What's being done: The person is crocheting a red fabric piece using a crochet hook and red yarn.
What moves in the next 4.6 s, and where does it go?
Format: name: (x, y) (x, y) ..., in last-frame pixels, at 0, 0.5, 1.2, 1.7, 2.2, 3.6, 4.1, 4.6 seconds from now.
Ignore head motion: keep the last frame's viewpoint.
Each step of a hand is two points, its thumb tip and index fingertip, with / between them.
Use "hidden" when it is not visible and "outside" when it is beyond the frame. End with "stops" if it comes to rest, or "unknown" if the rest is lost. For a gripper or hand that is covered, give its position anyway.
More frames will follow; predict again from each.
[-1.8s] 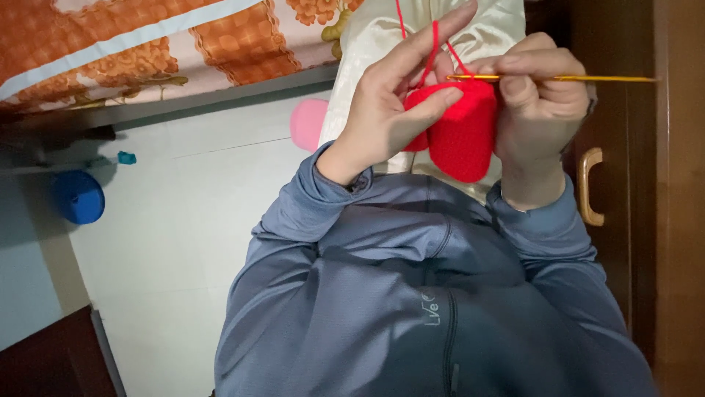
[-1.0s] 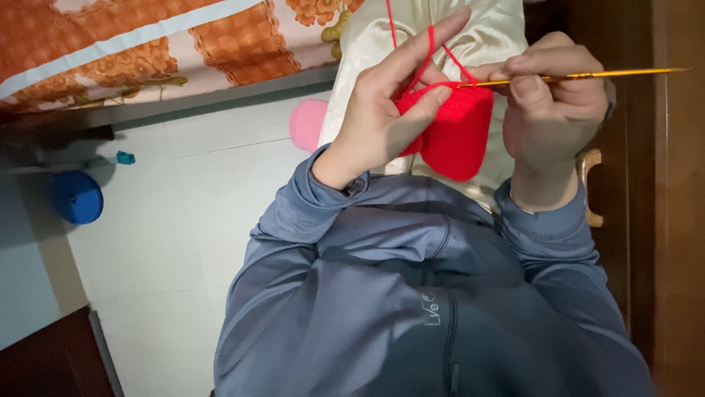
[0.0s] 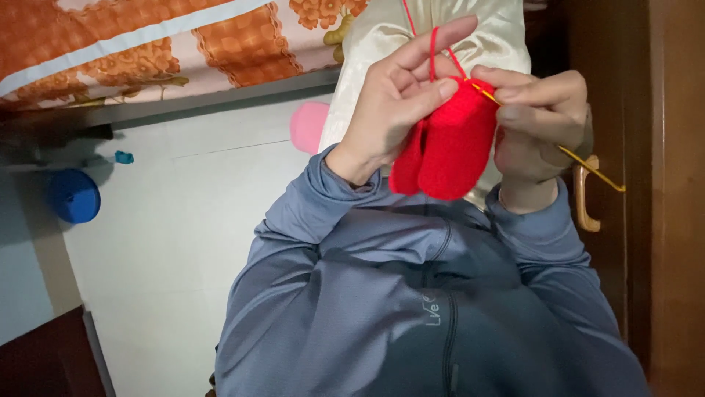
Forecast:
red crochet piece with yarn: (452, 137) (451, 127) (465, 126) (467, 130) (447, 135) (452, 136) (457, 132) (453, 130)
gold crochet hook: (546, 137) (559, 94) (556, 118) (541, 67) (551, 103) (523, 91) (553, 70) (574, 79)
left hand: (456, 83)/(466, 24) (443, 80)/(460, 30) (450, 75)/(482, 58) (452, 79)/(455, 22) (463, 93)/(454, 10) (462, 98)/(466, 21) (449, 87)/(458, 27) (445, 85)/(453, 25)
right hand: (507, 103)/(501, 122) (525, 77)/(531, 79) (511, 90)/(511, 69) (532, 62)/(525, 47) (504, 98)/(494, 80) (492, 88)/(481, 77) (526, 69)/(518, 53) (532, 79)/(527, 60)

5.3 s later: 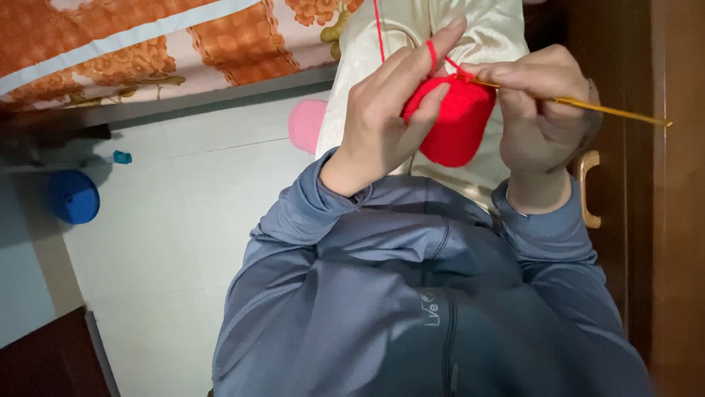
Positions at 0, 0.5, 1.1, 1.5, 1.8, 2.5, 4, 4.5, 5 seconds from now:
red crochet piece with yarn: (454, 121) (453, 121) (447, 123) (462, 129) (460, 129) (463, 132) (446, 134) (424, 147) (447, 129)
gold crochet hook: (567, 101) (507, 126) (554, 120) (558, 86) (560, 109) (566, 97) (563, 94) (564, 98) (536, 90)
left hand: (437, 74)/(453, 29) (462, 88)/(448, 18) (442, 73)/(449, 38) (456, 81)/(470, 42) (458, 83)/(476, 33) (469, 100)/(470, 16) (452, 92)/(457, 11) (418, 107)/(475, 34) (465, 94)/(471, 11)
right hand: (505, 78)/(490, 75) (480, 89)/(474, 89) (525, 104)/(512, 96) (527, 83)/(519, 75) (520, 97)/(514, 86) (529, 93)/(524, 75) (519, 86)/(507, 81) (514, 96)/(497, 91) (503, 89)/(500, 86)

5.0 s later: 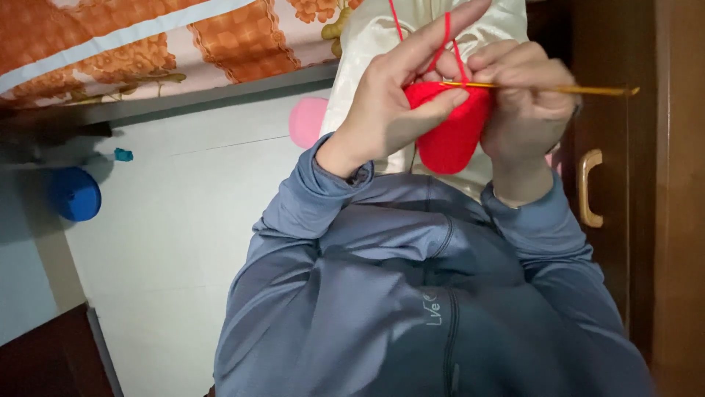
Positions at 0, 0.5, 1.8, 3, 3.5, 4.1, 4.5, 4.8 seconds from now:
red crochet piece with yarn: (449, 127) (467, 124) (462, 126) (452, 111) (451, 107) (459, 125) (460, 120) (458, 110)
gold crochet hook: (540, 87) (553, 72) (584, 77) (536, 121) (548, 112) (571, 49) (587, 75) (557, 104)
left hand: (468, 92)/(475, 7) (457, 84)/(467, 11) (448, 77)/(466, 15) (433, 62)/(476, 25) (437, 60)/(464, 21) (447, 71)/(471, 15) (447, 74)/(468, 25) (434, 71)/(481, 32)
right hand: (507, 86)/(503, 84) (518, 63)/(508, 53) (535, 71)/(525, 68) (491, 90)/(476, 83) (502, 91)/(479, 76) (549, 50)/(537, 44) (538, 70)/(528, 64) (501, 79)/(485, 72)

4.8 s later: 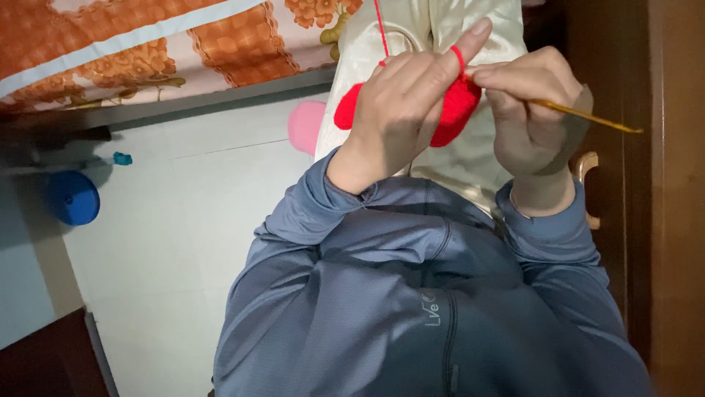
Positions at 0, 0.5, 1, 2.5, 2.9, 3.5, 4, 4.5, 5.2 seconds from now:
red crochet piece with yarn: (454, 111) (463, 114) (444, 128) (463, 121) (454, 138) (445, 128) (421, 139) (430, 125) (493, 186)
gold crochet hook: (551, 105) (524, 125) (553, 135) (539, 81) (530, 67) (550, 92) (564, 98) (538, 59) (589, 134)
left hand: (430, 74)/(476, 35) (463, 77)/(461, 7) (448, 77)/(463, 32) (475, 93)/(476, 70) (464, 92)/(447, 14) (456, 88)/(443, 3) (420, 106)/(468, 23) (448, 86)/(473, 18) (490, 160)/(493, 138)
right hand: (495, 81)/(479, 74) (500, 86)/(492, 77) (517, 104)/(507, 105) (513, 65)/(502, 49) (517, 65)/(507, 52) (505, 78)/(495, 72) (515, 98)/(496, 87) (520, 61)/(506, 59) (521, 127)/(532, 164)

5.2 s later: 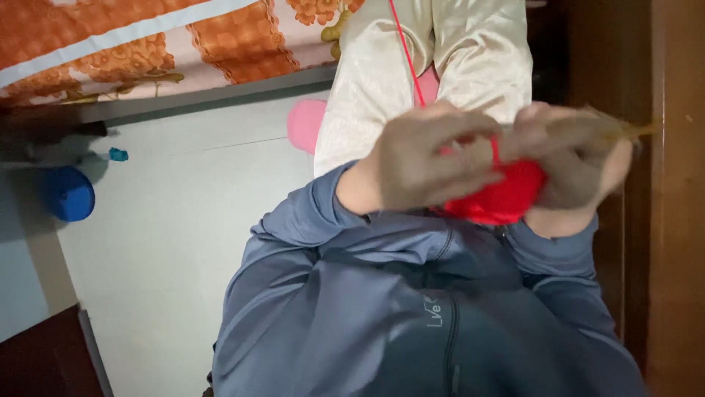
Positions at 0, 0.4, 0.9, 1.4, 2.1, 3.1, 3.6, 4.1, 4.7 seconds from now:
red crochet piece with yarn: (498, 190) (511, 220) (495, 209) (485, 152) (467, 133) (458, 130) (461, 126) (460, 142) (460, 126)
gold crochet hook: (595, 139) (608, 197) (578, 185) (564, 99) (566, 75) (589, 106) (568, 130) (535, 144) (573, 92)
left hand: (496, 163)/(500, 141) (497, 240)/(543, 194) (474, 231)/(499, 171) (491, 143)/(475, 36) (459, 87)/(451, 11) (452, 89)/(449, 20) (456, 83)/(463, 31) (468, 79)/(468, 8) (458, 72)/(452, 17)
right hand: (526, 130)/(536, 168) (564, 212)/(585, 198) (569, 187)/(544, 191) (538, 105)/(533, 103) (538, 80)/(522, 75) (522, 83)/(508, 86) (510, 98)/(497, 93) (507, 114)/(501, 119) (552, 89)/(540, 80)

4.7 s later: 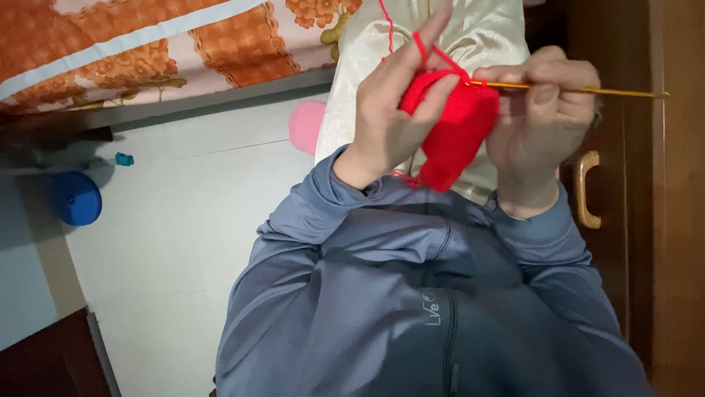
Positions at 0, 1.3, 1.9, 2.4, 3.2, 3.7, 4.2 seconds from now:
red crochet piece with yarn: (454, 126) (441, 141) (438, 138) (427, 140) (452, 130) stops
gold crochet hook: (566, 89) (542, 96) (566, 106) (573, 93) (556, 79) (567, 66) (577, 75)
left hand: (451, 72)/(443, 17) (470, 96)/(465, 14) (457, 97)/(450, 7) (439, 101)/(468, 19) (466, 95)/(465, 12) (451, 90)/(457, 16) (444, 90)/(452, 16)
right hand: (545, 87)/(534, 78) (502, 96)/(493, 81) (522, 97)/(511, 87) (529, 93)/(513, 70) (526, 70)/(521, 64) (539, 72)/(532, 48) (538, 74)/(531, 56)

